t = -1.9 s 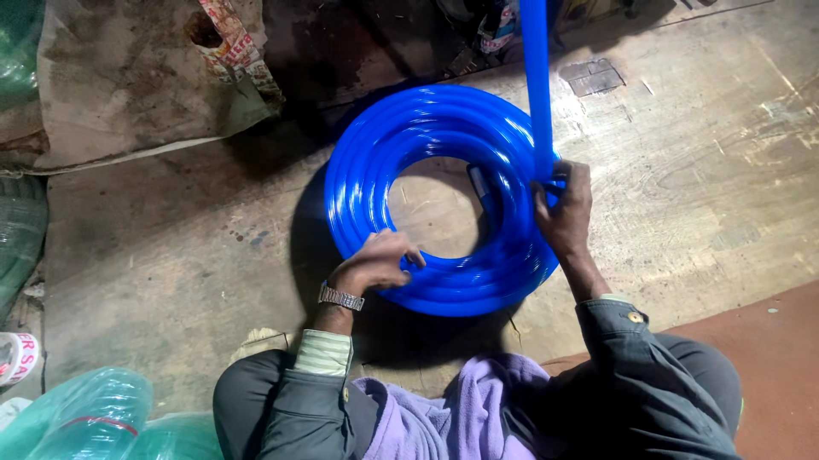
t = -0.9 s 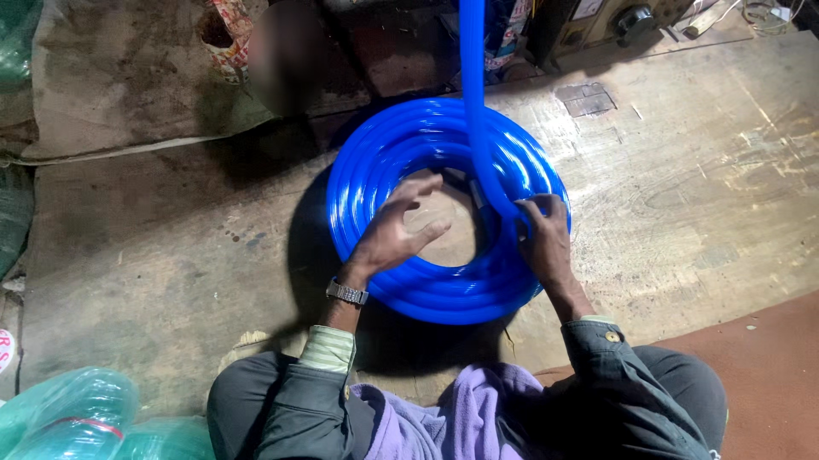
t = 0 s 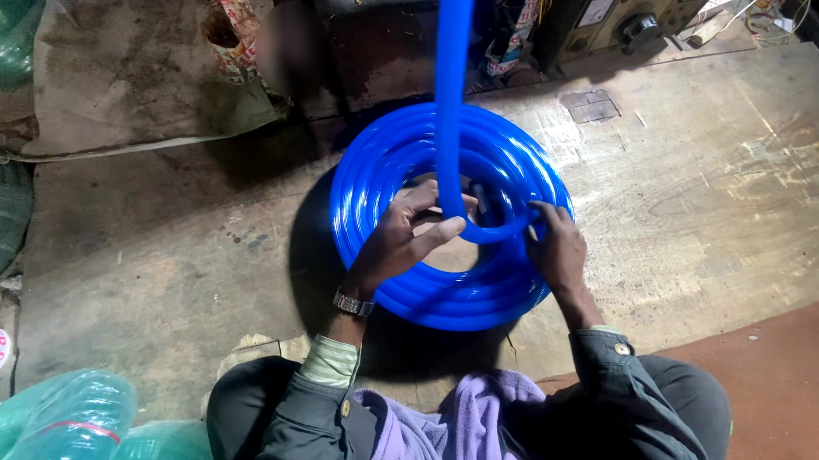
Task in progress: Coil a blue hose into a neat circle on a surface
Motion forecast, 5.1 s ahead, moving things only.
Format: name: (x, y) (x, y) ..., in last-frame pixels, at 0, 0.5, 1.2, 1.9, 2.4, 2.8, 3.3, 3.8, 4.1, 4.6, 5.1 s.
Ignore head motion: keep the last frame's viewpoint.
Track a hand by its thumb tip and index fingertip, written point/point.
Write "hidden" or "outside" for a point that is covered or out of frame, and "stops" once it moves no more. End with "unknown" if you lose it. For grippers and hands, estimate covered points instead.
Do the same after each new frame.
left hand: (466, 225)/(476, 206) (463, 256)/(487, 249) (456, 266)/(475, 261) (421, 204)/(431, 194) (423, 195)/(427, 197) (389, 169)/(385, 161) (381, 167)/(372, 152) (365, 171)/(360, 163) (371, 176)/(364, 170) (380, 182)/(357, 168) (380, 205)/(360, 174)
right hand: (527, 228)/(525, 203) (544, 198)/(547, 203) (530, 206)/(550, 199) (529, 216)/(543, 204) (531, 217)/(542, 202) (522, 220)/(534, 206) (478, 284)/(473, 271) (479, 286)/(482, 279) (481, 289)/(485, 285) (448, 291)/(447, 280) (451, 293)/(446, 284)

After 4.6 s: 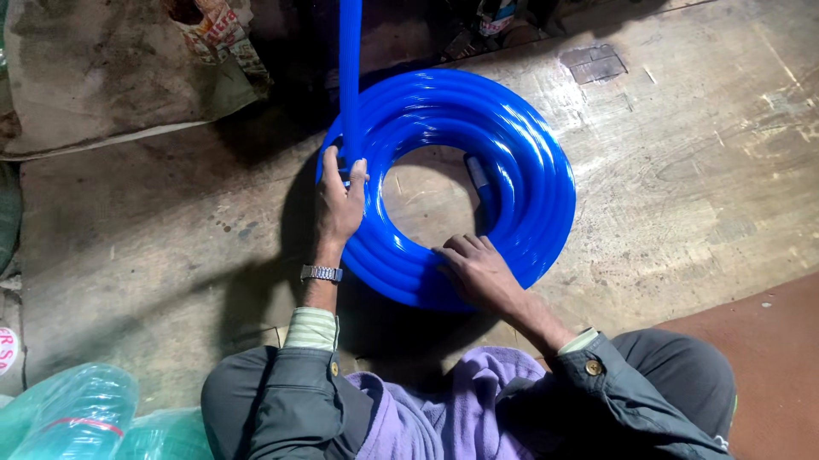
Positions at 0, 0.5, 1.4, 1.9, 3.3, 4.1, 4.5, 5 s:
left hand: (360, 159)/(338, 145) (366, 182)/(343, 151) (368, 183)/(353, 158) (365, 189)/(361, 164) stops
right hand: (440, 269)/(439, 257) (443, 270)/(437, 262) (427, 271)/(427, 252) (418, 269)/(416, 257) (399, 204)/(398, 200) outside (519, 32)/(529, 22) (557, 78)/(566, 65)

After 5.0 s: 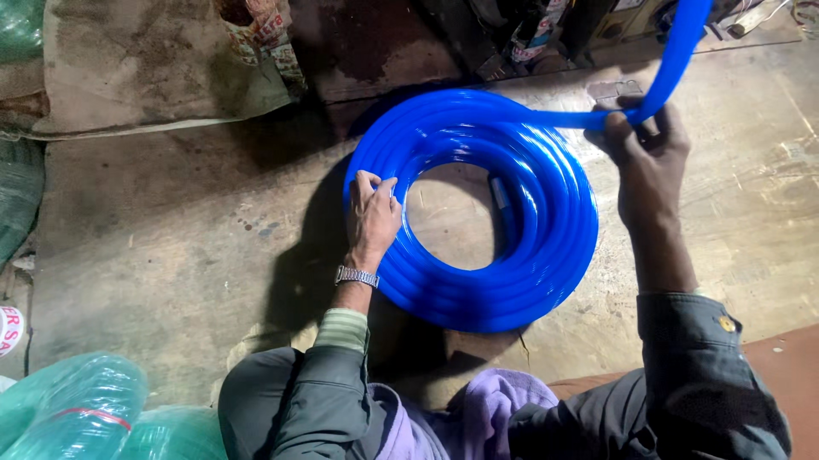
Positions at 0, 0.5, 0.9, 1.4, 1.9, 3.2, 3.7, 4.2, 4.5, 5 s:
left hand: (391, 201)/(395, 180) (391, 202)/(395, 185) (389, 202)/(392, 185) (389, 203)/(392, 183) (391, 210)/(390, 183) (437, 274)/(439, 260) (426, 272)/(423, 257) (506, 274)/(507, 262) (500, 283)/(494, 274) (484, 285)/(478, 280)
right hand: (609, 116)/(617, 104) (586, 133)/(600, 121) (556, 151)/(570, 136) (543, 163)/(562, 154) (542, 171)/(563, 166) (557, 208)/(576, 198) (554, 216)/(568, 200) (551, 224)/(564, 200) (547, 226)/(565, 202) (544, 223)/(564, 200)

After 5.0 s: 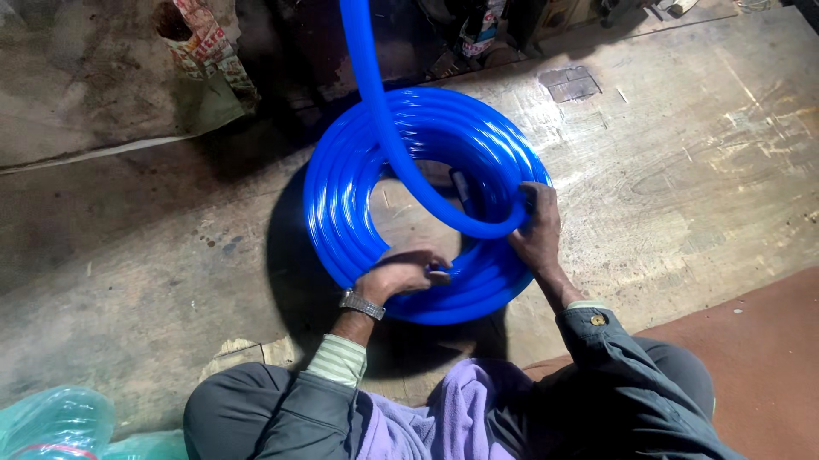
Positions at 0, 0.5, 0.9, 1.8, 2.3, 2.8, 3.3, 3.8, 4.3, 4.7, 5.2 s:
left hand: (451, 277)/(446, 272) (422, 277)/(406, 267) (413, 225)/(393, 173) (354, 161)/(371, 168) (337, 155)/(359, 163) (342, 160)/(353, 164) (358, 173)/(344, 163) (363, 189)/(335, 161) (367, 194)/(349, 164) (369, 200)/(354, 168) (369, 203)/(363, 176)
right hand: (505, 211)/(521, 186) (507, 212)/(514, 183) (510, 213)/(516, 183) (508, 192)/(522, 181) (505, 194)/(526, 187) (504, 202)/(519, 187) (506, 207)/(517, 188) (445, 270)/(442, 259) (448, 271)/(445, 264) (438, 267)/(436, 258) (436, 274)/(438, 267)

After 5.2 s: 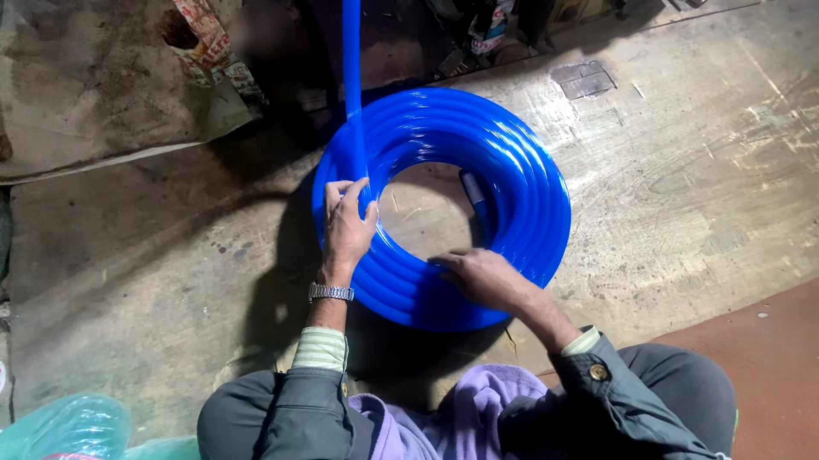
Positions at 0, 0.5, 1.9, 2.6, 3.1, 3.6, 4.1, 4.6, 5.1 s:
left hand: (372, 205)/(367, 178) (372, 205)/(369, 182) (373, 203)/(370, 184) (369, 203)/(367, 186) (368, 204)/(369, 187) (371, 204)/(369, 189) (368, 204)/(369, 190) (420, 246)/(404, 251) (416, 235)/(407, 242)
right hand: (440, 277)/(443, 269) (418, 281)/(422, 267) unknown

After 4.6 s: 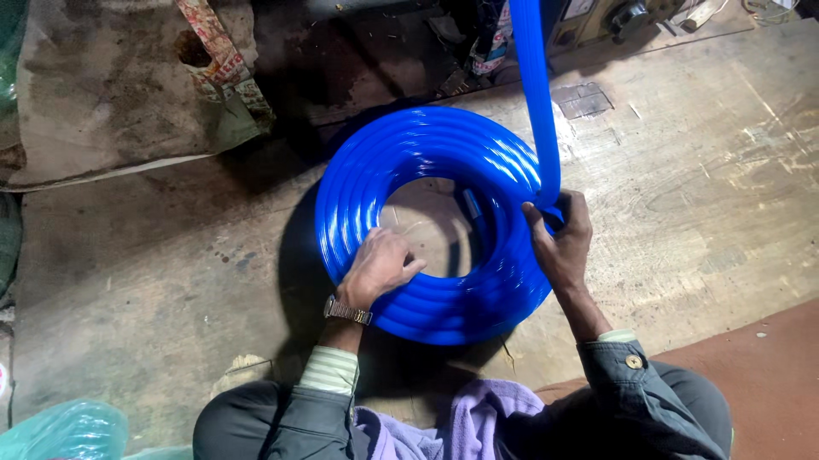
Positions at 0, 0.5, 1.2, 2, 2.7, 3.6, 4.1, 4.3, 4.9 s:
left hand: (426, 261)/(410, 265) (422, 250)/(413, 257) (458, 262)/(450, 185) (450, 283)/(466, 275) (449, 282)/(462, 268) (367, 183)/(367, 162) (367, 185)/(366, 172) (365, 190)/(362, 179) (367, 196)/(356, 187)
right hand: (523, 202)/(545, 195) (508, 219)/(531, 212) (498, 246)/(497, 233) (515, 223)/(531, 217) (507, 228)/(527, 214) (508, 229)/(526, 219) (507, 229)/(524, 220) (509, 228)/(524, 220) (472, 249)/(476, 244)

